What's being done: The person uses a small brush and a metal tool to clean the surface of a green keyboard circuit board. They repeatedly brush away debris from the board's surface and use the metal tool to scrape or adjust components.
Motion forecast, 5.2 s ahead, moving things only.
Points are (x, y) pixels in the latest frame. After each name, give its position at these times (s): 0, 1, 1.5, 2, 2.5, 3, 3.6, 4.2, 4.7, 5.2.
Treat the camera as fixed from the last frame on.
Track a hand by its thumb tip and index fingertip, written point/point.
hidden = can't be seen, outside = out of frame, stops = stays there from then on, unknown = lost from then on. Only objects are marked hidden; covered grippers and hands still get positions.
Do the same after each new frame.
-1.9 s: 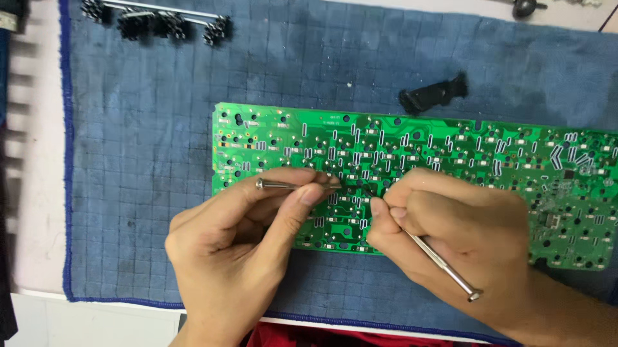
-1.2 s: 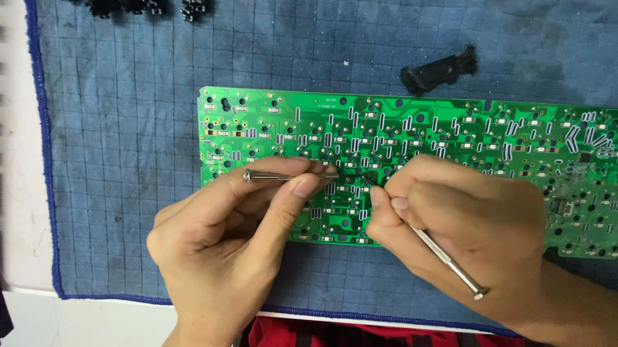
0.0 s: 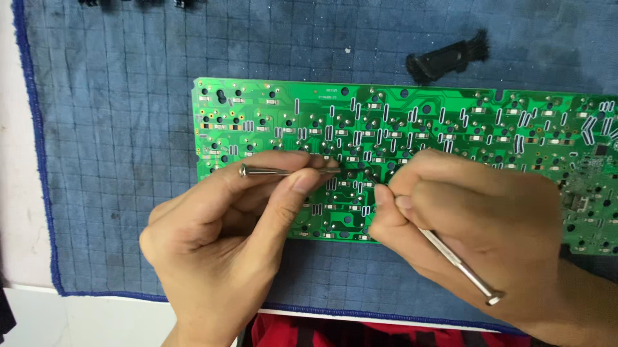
short silver precision screwdriver: (292, 172) (294, 171) (293, 179) (287, 183) (279, 185) (297, 197) (305, 204) (298, 197) (292, 194) (290, 193)
long silver precision screwdriver: (433, 239) (461, 240) outside (566, 187) (491, 181) outside (519, 214) (475, 192) (510, 156) (464, 197)
small black brush: (446, 59) (446, 59) (446, 59) (459, 37) (475, 10) outside outside stops
left hand: (310, 175)/(307, 175) (312, 175)/(310, 173) (312, 187)/(317, 179) (302, 197)/(305, 177) (298, 201)/(305, 178) (311, 212)/(317, 198) (315, 221)/(320, 200) (309, 204)/(315, 195) (304, 203)/(313, 196) (302, 203)/(307, 199)
right hand: (380, 186)/(437, 232) (395, 186)/(437, 225) (501, 95)/(492, 90) (442, 169)/(490, 203) (402, 163)/(486, 207) unknown

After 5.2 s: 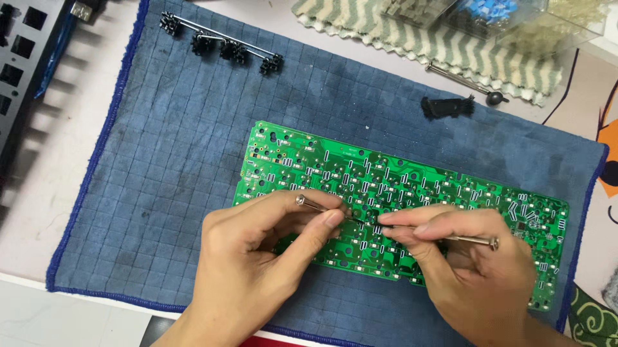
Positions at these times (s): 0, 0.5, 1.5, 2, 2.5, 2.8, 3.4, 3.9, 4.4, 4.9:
short silver precision screwdriver: (328, 210) (329, 210) (329, 206) (334, 205) (327, 202) (328, 200) (335, 211) (335, 206) (345, 204) (340, 210)
long silver precision screwdriver: (439, 235) (431, 243) (438, 242) (448, 244) (433, 237) (432, 234) (444, 238) (439, 241) (487, 231) outside
left hand: (337, 218)/(339, 216) (336, 216)/(337, 214) (336, 216)/(338, 209) (346, 215)/(348, 213) (338, 213)/(341, 204) (335, 210)/(339, 200) (342, 218)/(344, 209) (342, 215)/(345, 206) (354, 218)/(356, 216) (349, 209)/(347, 203)
right hand: (403, 232)/(427, 232) (393, 231)/(410, 242) (396, 232)/(421, 238) (409, 231)/(427, 243) (410, 233)/(424, 246) (411, 232)/(424, 243) (414, 232)/(431, 245) (409, 234)/(426, 248) (444, 225)/(455, 223) (592, 299)/(585, 292)

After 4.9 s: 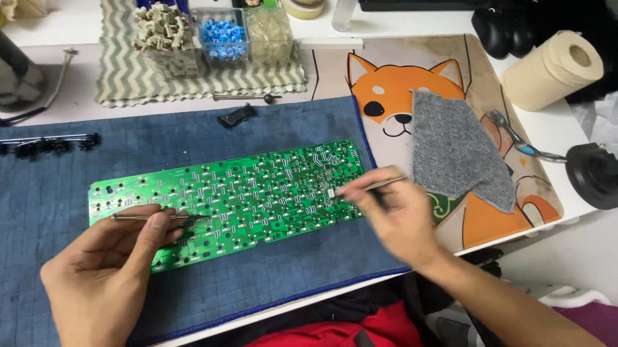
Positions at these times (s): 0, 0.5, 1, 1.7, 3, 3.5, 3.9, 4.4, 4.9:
short silver precision screwdriver: (156, 218) (154, 220) (154, 220) (144, 216) (130, 213) (140, 212) (146, 215) (139, 213) (135, 212)
long silver precision screwdriver: (372, 186) (356, 190) (244, 111) (207, 229) (239, 197) (245, 187) (246, 201) (253, 206) (231, 220)
small black brush: (237, 117) (237, 117) (235, 118) (234, 224) (225, 123) stops
left hand: (161, 214)/(162, 212) (160, 220)/(164, 213) (158, 224)/(163, 218) (150, 220)/(152, 212) (137, 216)/(143, 206) (146, 213)/(153, 204) (154, 217)/(159, 210) (151, 214)/(153, 203) (142, 212)/(146, 206)
right hand: (349, 191)/(348, 190) (335, 200)/(344, 197) (247, 118)/(234, 118) (207, 221)/(200, 221) (218, 214)/(236, 206) (225, 191)/(232, 185) (221, 207)/(233, 201) (221, 208)/(250, 206) (206, 220)/(232, 221)

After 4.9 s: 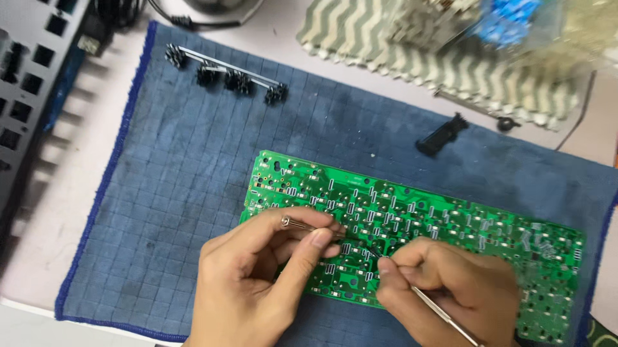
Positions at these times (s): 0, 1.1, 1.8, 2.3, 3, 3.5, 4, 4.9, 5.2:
short silver precision screwdriver: (317, 229) (313, 225) (303, 223) (302, 222) (305, 223) (304, 222) (303, 221) (310, 231) (312, 236)
long silver precision screwdriver: (421, 296) (411, 297) (413, 293) (407, 292) (407, 293) (406, 295) (404, 293) (422, 296) (421, 294)
left hand: (327, 236)/(330, 226) (325, 231)/(328, 221) (316, 230)/(318, 219) (316, 229)/(317, 219) (318, 229)/(319, 221) (317, 229)/(319, 219) (317, 229)/(319, 219) (321, 239)/(325, 230) (324, 244)/(327, 233)
right hand: (377, 263)/(426, 302) (374, 260)/(422, 294) (373, 254)/(416, 288) (369, 255)/(410, 286) (372, 259)/(409, 284) (371, 256)/(405, 286) (369, 252)/(417, 290) (373, 268)/(427, 290) (368, 268)/(423, 291)

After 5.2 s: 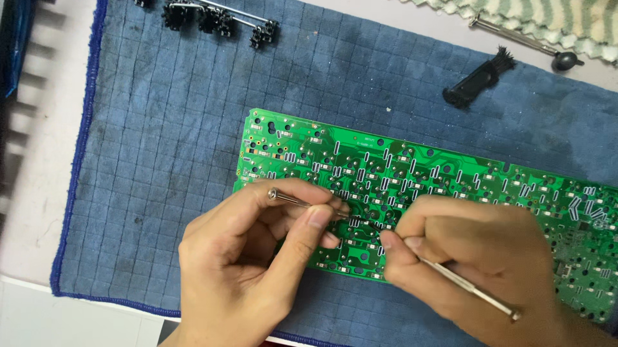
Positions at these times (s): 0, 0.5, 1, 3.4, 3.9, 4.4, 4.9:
short silver precision screwdriver: (312, 206) (311, 203) (308, 203) hidden hidden hidden (240, 213)
long silver precision screwdriver: (442, 270) (443, 271) (444, 269) (470, 253) (472, 253) (490, 252) (451, 245)
right hand: (380, 240)/(445, 266) (381, 241)/(441, 263) (385, 240)/(457, 262) (405, 223)/(461, 256) (407, 227)/(465, 252) (424, 238)/(480, 248) (385, 223)/(456, 251)

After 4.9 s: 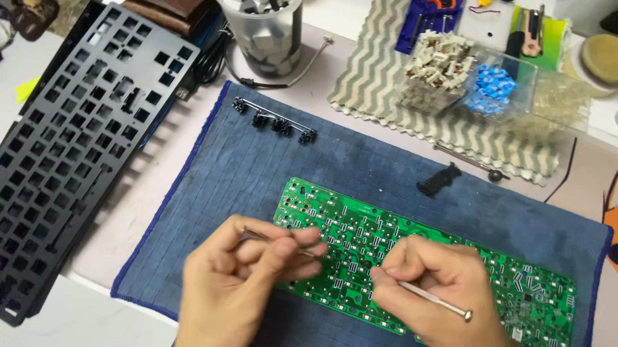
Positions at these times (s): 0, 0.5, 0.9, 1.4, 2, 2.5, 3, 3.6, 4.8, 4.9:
short silver precision screwdriver: (278, 243) (285, 234) (288, 235) (289, 234) (290, 237) (290, 237) (292, 236) (304, 236) stops
long silver precision screwdriver: (415, 290) (391, 300) (386, 297) (385, 298) (380, 296) (383, 297) (390, 298) (388, 300) stops
left hand: (287, 241)/(288, 240) (287, 228)/(301, 228) (293, 232)/(282, 224) (292, 230)/(294, 227) (295, 234)/(293, 231) (295, 234)/(293, 231) (296, 235)/(292, 234) (309, 237)/(306, 236) stops
right hand: (371, 272)/(418, 294) (352, 275)/(401, 295) (348, 274)/(393, 296) (349, 275)/(395, 295) (341, 275)/(390, 288) (344, 274)/(393, 285) (358, 271)/(392, 292) stops

